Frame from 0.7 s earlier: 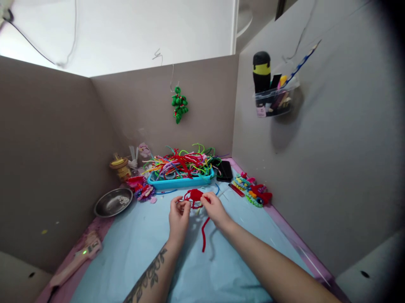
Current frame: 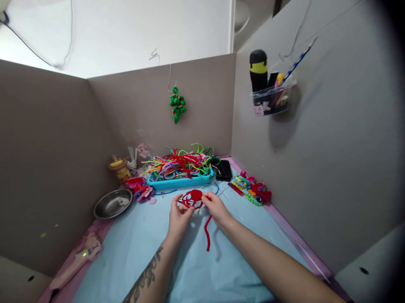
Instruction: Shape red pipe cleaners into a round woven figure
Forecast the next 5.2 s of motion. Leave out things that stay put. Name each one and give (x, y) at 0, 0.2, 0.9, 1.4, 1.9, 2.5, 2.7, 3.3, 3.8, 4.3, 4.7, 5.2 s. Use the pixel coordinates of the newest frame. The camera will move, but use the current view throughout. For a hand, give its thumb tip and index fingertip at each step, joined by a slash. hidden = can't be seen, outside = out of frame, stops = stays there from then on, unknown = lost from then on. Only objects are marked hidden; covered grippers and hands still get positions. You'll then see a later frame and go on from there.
red pipe cleaner woven figure: (194, 198) (194, 197) (193, 199) (193, 201) (195, 196) (197, 196) (192, 201) (190, 204) (190, 204) (187, 204) (178, 201) (179, 200)
left hand: (194, 206)/(183, 196) (194, 206)/(183, 195) (183, 201)/(181, 198) (188, 204)/(188, 206) (193, 205)/(182, 194) (189, 204)/(181, 193) (190, 205)/(187, 195) (194, 209)/(193, 205) (195, 210)/(193, 207) (190, 205)/(185, 203) (176, 199)/(172, 199) (178, 199)/(173, 200)
right hand: (201, 196)/(201, 200) (202, 195)/(201, 199) (201, 196)/(201, 200) (200, 199)/(200, 203) (202, 195)/(202, 199) (203, 194)/(203, 197) (199, 200)/(198, 203) (197, 202)/(197, 205) (197, 203)/(198, 206) (202, 195)/(199, 198) (197, 208)/(192, 200) (200, 199)/(195, 198)

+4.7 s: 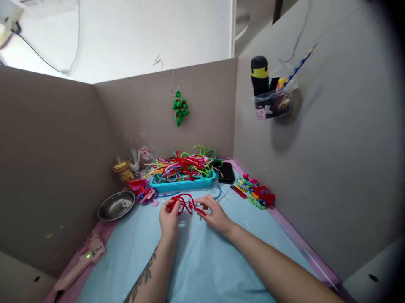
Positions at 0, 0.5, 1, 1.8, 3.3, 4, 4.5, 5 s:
red pipe cleaner woven figure: (180, 203) (182, 202) (189, 203) (192, 207) (192, 206) (195, 206) (196, 207) (191, 205)
left hand: (179, 201)/(175, 202) (181, 202)/(176, 202) (191, 206)/(186, 204) (194, 209)/(189, 207) (192, 207)/(187, 205) (195, 210)/(190, 208) (196, 210)/(193, 209) (190, 206)/(187, 205)
right hand: (199, 211)/(195, 203) (203, 202)/(198, 201) (215, 188)/(212, 187) (203, 204)/(199, 205) (202, 203)/(201, 206) (197, 212)/(197, 211) (200, 207)/(197, 211) (197, 216)/(190, 212)

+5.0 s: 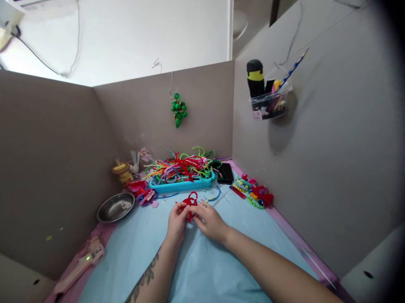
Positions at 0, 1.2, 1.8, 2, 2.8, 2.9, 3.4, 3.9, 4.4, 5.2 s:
red pipe cleaner woven figure: (190, 205) (190, 208) (194, 208) (194, 207) (195, 208) (195, 208) (191, 207) (198, 216) (194, 208) (194, 211)
left hand: (190, 206)/(187, 206) (190, 207)/(187, 206) (193, 209)/(190, 207) (194, 210)/(191, 208) (196, 209)/(194, 208) (194, 208)/(192, 206) (191, 207)/(189, 206) (203, 218)/(200, 218) (193, 209)/(192, 205) (196, 212)/(192, 202)
right hand: (196, 217)/(189, 213) (199, 216)/(191, 209) (198, 208)/(196, 205) (198, 208)/(195, 207) (199, 210)/(198, 212) (199, 209)/(197, 208) (195, 210)/(194, 213) (202, 200)/(202, 203) (198, 206)/(199, 209) (198, 210)/(199, 210)

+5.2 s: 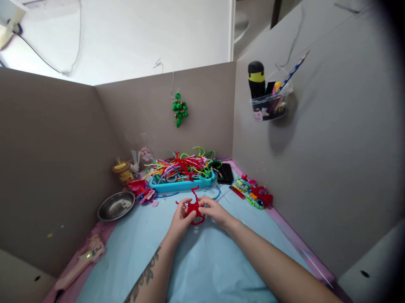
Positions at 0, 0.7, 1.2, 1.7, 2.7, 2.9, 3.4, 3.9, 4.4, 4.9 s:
red pipe cleaner woven figure: (194, 210) (194, 203) stops
left hand: (196, 211)/(192, 201) (197, 211)/(196, 203) (194, 210)/(195, 205) (194, 211)/(195, 206) (194, 210)/(193, 201) (189, 206)/(188, 202) (194, 208)/(192, 199) (193, 209)/(190, 199) (193, 208)/(191, 204) (197, 210)/(193, 200)

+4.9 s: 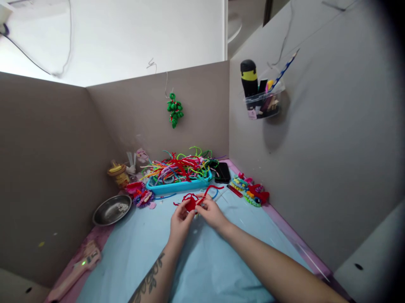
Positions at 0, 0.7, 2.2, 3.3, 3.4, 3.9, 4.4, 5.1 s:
red pipe cleaner woven figure: (191, 204) (180, 201) (189, 204) (192, 206) (192, 206) (187, 205) (189, 206) (187, 203)
left hand: (194, 211)/(190, 201) (183, 205)/(180, 201) (192, 211)/(190, 206) (191, 209)/(189, 203) (192, 209)/(190, 203) (188, 206)/(185, 201) (189, 208)/(188, 203) (186, 207)/(184, 202)
right hand: (196, 206)/(195, 207) (202, 200)/(202, 203) (195, 206)/(197, 207) (193, 210)/(192, 212) (193, 210)/(192, 212) (199, 207)/(194, 207) (195, 216)/(190, 214) (193, 226)/(183, 225)

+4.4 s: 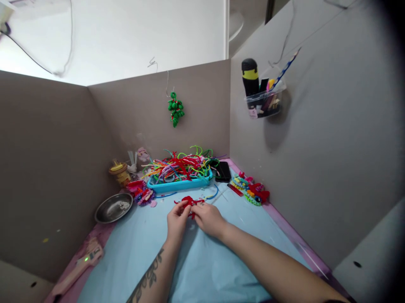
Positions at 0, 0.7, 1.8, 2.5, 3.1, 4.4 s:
right hand: (196, 215)/(191, 213) (193, 224)/(184, 223) (198, 206)/(193, 204) (195, 205)/(195, 209) (198, 203)/(197, 207) (200, 200)/(199, 204)

